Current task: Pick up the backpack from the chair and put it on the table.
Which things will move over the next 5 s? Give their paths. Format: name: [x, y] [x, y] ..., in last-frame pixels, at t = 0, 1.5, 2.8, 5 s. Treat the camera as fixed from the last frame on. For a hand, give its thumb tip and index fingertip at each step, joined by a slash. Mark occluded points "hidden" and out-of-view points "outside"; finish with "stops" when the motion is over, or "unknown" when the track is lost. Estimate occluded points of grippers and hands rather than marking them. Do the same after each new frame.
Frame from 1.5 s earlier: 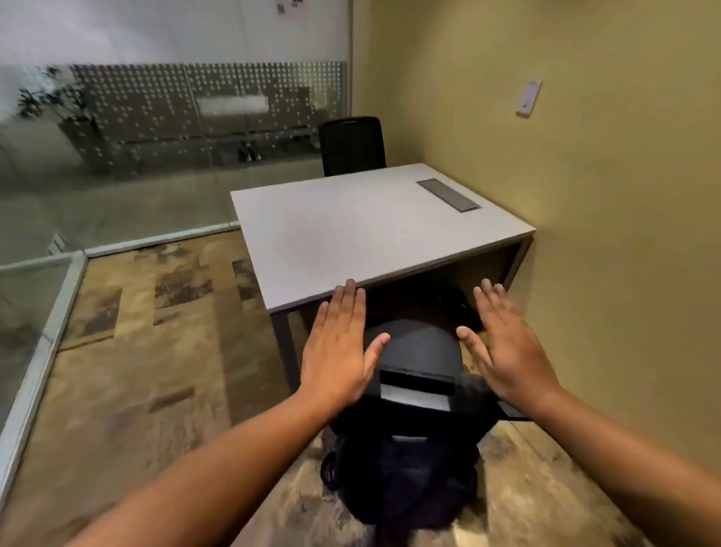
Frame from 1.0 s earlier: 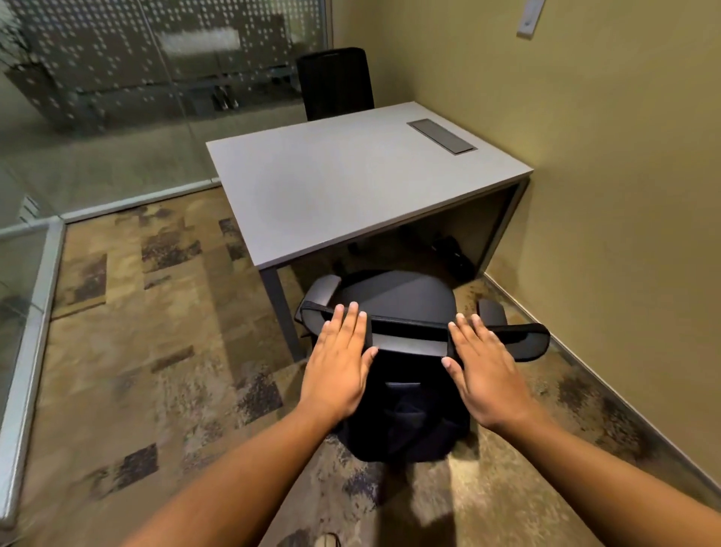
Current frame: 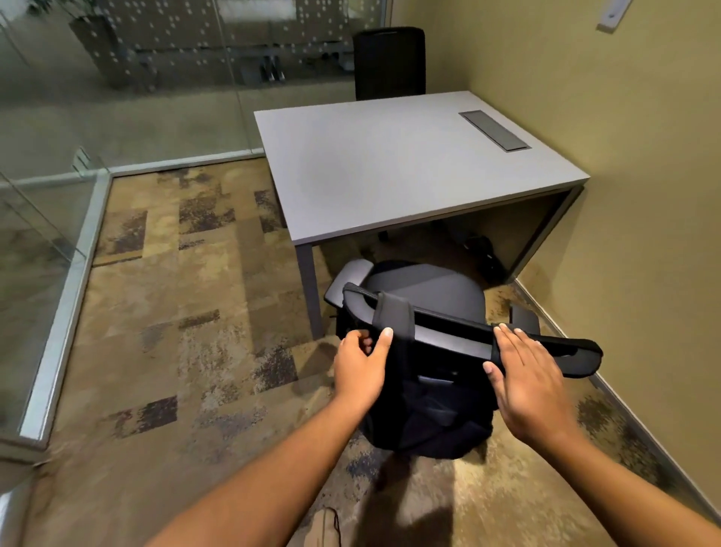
black backpack: [428, 404] [413, 414] [637, 477] outside
left hand: [388, 327]/[372, 336] [366, 348]/[336, 385] [632, 336]/[565, 380] outside
right hand: [488, 360]/[498, 329] [487, 367]/[482, 335] [608, 539]/[605, 433] outside

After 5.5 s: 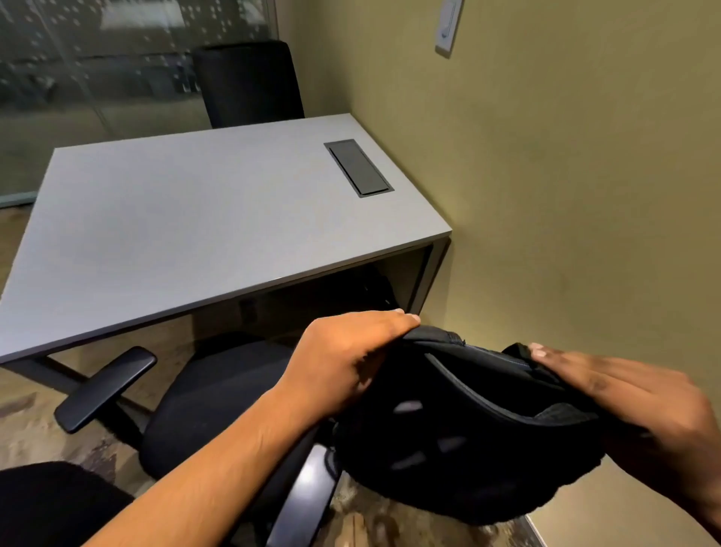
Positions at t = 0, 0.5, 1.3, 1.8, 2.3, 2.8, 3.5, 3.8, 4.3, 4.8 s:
black backpack: hidden hidden [452, 201] [408, 144] [417, 156] [421, 143] [425, 148] stops

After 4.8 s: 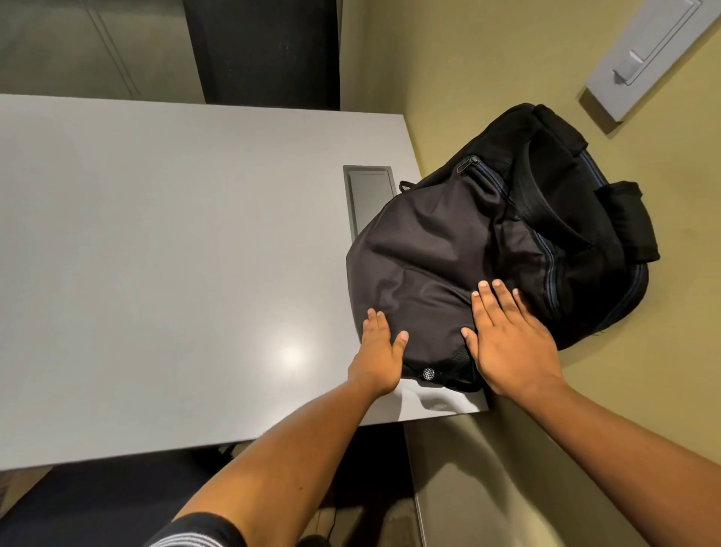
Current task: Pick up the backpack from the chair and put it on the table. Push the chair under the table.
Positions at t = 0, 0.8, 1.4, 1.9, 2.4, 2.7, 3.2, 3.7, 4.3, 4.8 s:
black backpack: [496, 248] [492, 241] [494, 240] [481, 241] stops
left hand: [403, 333]/[379, 312] [403, 327]/[380, 304] [408, 340]/[384, 303] [385, 371]/[367, 330] [340, 410]/[323, 359] [329, 505]/[306, 438] outside outside outside unknown
right hand: [469, 328]/[486, 297] [461, 327]/[476, 294] [448, 353]/[450, 322] [426, 393]/[441, 349] [403, 437]/[419, 386] [410, 538]/[424, 464] outside outside outside unknown

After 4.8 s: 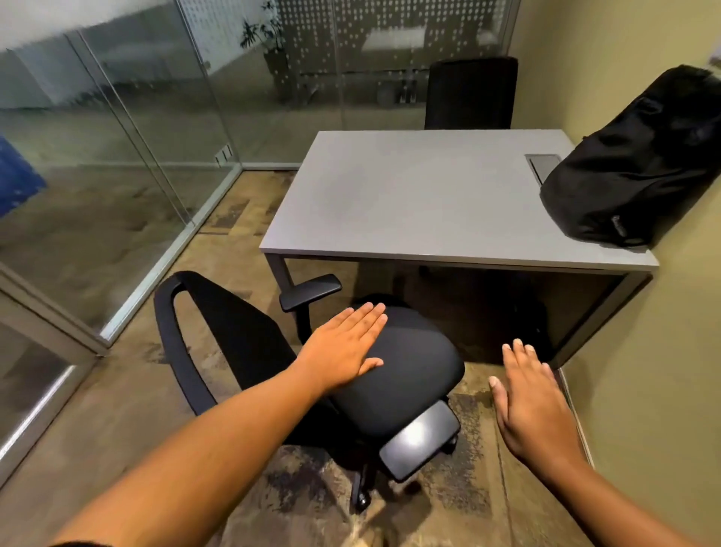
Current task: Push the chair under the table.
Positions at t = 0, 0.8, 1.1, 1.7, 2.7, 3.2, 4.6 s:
black office chair with armrests: [344, 389] [344, 389] [344, 389] [201, 354] [201, 328] [200, 326] [232, 355]
left hand: [384, 355]/[385, 309] [230, 325]/[245, 281] [190, 339]/[210, 290] [168, 319]/[198, 289] [177, 296]/[208, 280] [183, 289]/[208, 279] [191, 337]/[210, 324]
right hand: [495, 376]/[506, 346] [308, 378]/[352, 351] [250, 374]/[296, 344] [201, 383]/[252, 357] [181, 365]/[232, 367] [157, 365]/[214, 370] [220, 423]/[271, 421]

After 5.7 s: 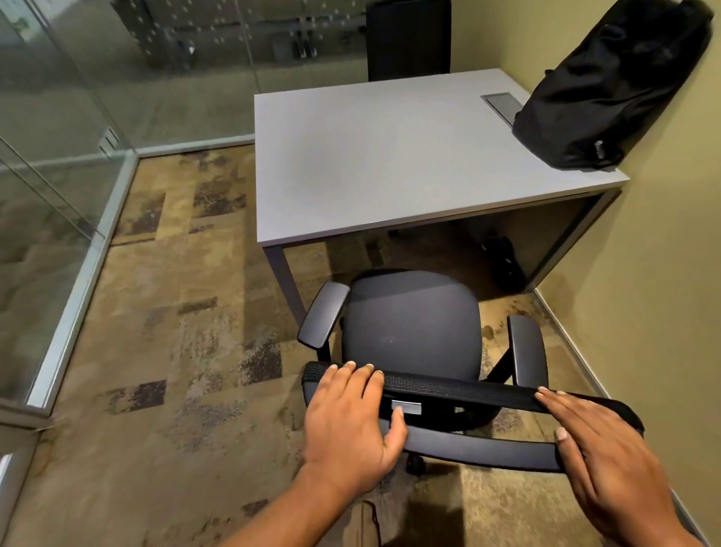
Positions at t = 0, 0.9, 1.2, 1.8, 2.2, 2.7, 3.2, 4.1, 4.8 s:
black office chair with armrests: [417, 370] [478, 379] [471, 379] [461, 370] [456, 367] [448, 346] [474, 304] [462, 243] [467, 215]
left hand: [394, 411]/[374, 384] [449, 430]/[415, 402] [449, 427]/[410, 397] [449, 425]/[410, 394] [447, 413]/[408, 387] [454, 371]/[414, 353] [455, 311]/[418, 301] [439, 230]/[414, 222] [428, 194]/[404, 197]
right hand: [559, 426]/[540, 395] [612, 413]/[586, 379] [617, 406]/[598, 385] [619, 392]/[596, 374] [619, 378]/[593, 363] [607, 343]/[585, 327] [585, 286]/[565, 273] [547, 209]/[532, 208] [528, 176]/[515, 178]

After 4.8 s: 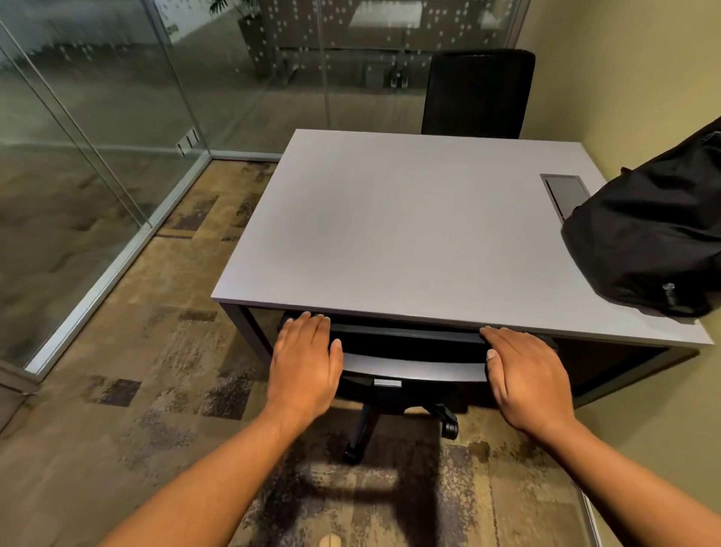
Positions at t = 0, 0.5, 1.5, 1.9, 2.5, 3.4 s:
black office chair with armrests: [408, 363] [407, 349] [404, 338] stops
left hand: [336, 338]/[323, 322] [337, 314]/[328, 303] [335, 298]/[327, 288] [336, 297]/[327, 286] [336, 296]/[328, 281] [347, 286]/[333, 254]
right hand: [491, 349]/[486, 336] [484, 328]/[482, 318] [477, 313]/[476, 306] [477, 311]/[475, 304] [477, 310]/[475, 302] [474, 295]/[472, 270]

